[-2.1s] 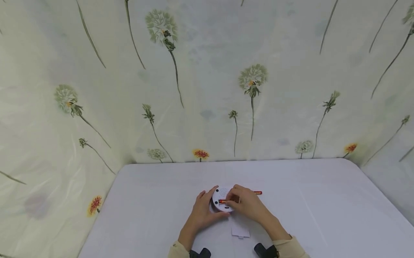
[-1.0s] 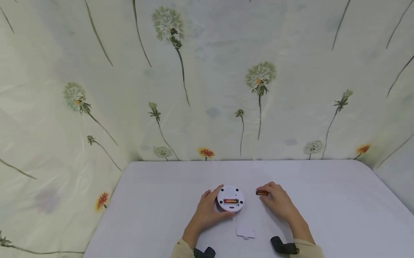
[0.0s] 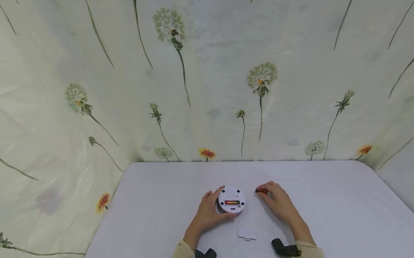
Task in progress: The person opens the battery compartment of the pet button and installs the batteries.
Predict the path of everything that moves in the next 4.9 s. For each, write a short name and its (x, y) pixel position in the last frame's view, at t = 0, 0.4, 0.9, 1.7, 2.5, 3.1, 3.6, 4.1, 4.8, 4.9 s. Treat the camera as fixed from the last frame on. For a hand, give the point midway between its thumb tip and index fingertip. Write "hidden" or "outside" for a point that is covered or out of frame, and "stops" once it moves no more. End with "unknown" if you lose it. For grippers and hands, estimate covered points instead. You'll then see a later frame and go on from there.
red and black battery: (261, 191) (260, 189) (258, 189) (252, 189) (244, 192) (237, 197) (234, 200) stops
right hand: (264, 190) (263, 188) (260, 188) (255, 189) (248, 192) (240, 196) (238, 197) (235, 199) stops

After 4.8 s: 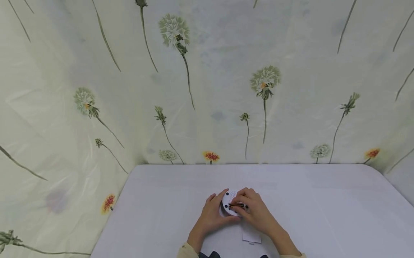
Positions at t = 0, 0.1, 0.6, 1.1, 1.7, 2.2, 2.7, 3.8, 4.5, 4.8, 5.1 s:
white battery cover: (252, 237) (252, 237) (252, 237) (252, 237) (252, 237) (252, 237) (252, 237) (252, 237) (250, 230) stops
right hand: (239, 204) (239, 204) (239, 205) (239, 193) (240, 194) (241, 194) (241, 194) (259, 216) (256, 230) (255, 228) (254, 226)

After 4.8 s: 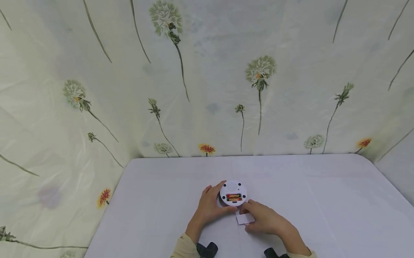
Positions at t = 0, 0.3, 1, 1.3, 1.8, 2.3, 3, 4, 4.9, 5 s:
white battery cover: (245, 219) (246, 218) (245, 215) (244, 211) (241, 206) (239, 203) (234, 201) (233, 199) stops
right hand: (250, 219) (250, 217) (250, 214) (248, 210) (246, 206) (244, 204) (240, 202) (240, 200) stops

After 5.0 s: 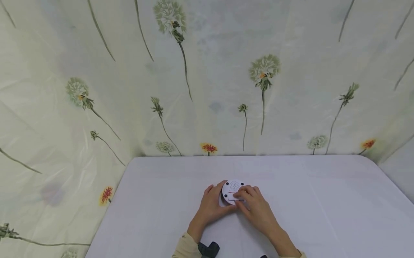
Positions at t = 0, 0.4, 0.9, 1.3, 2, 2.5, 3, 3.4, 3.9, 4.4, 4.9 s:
right hand: (242, 197) (242, 197) (242, 197) (242, 196) (249, 187) (247, 187) (246, 188) (245, 188) (250, 191) stops

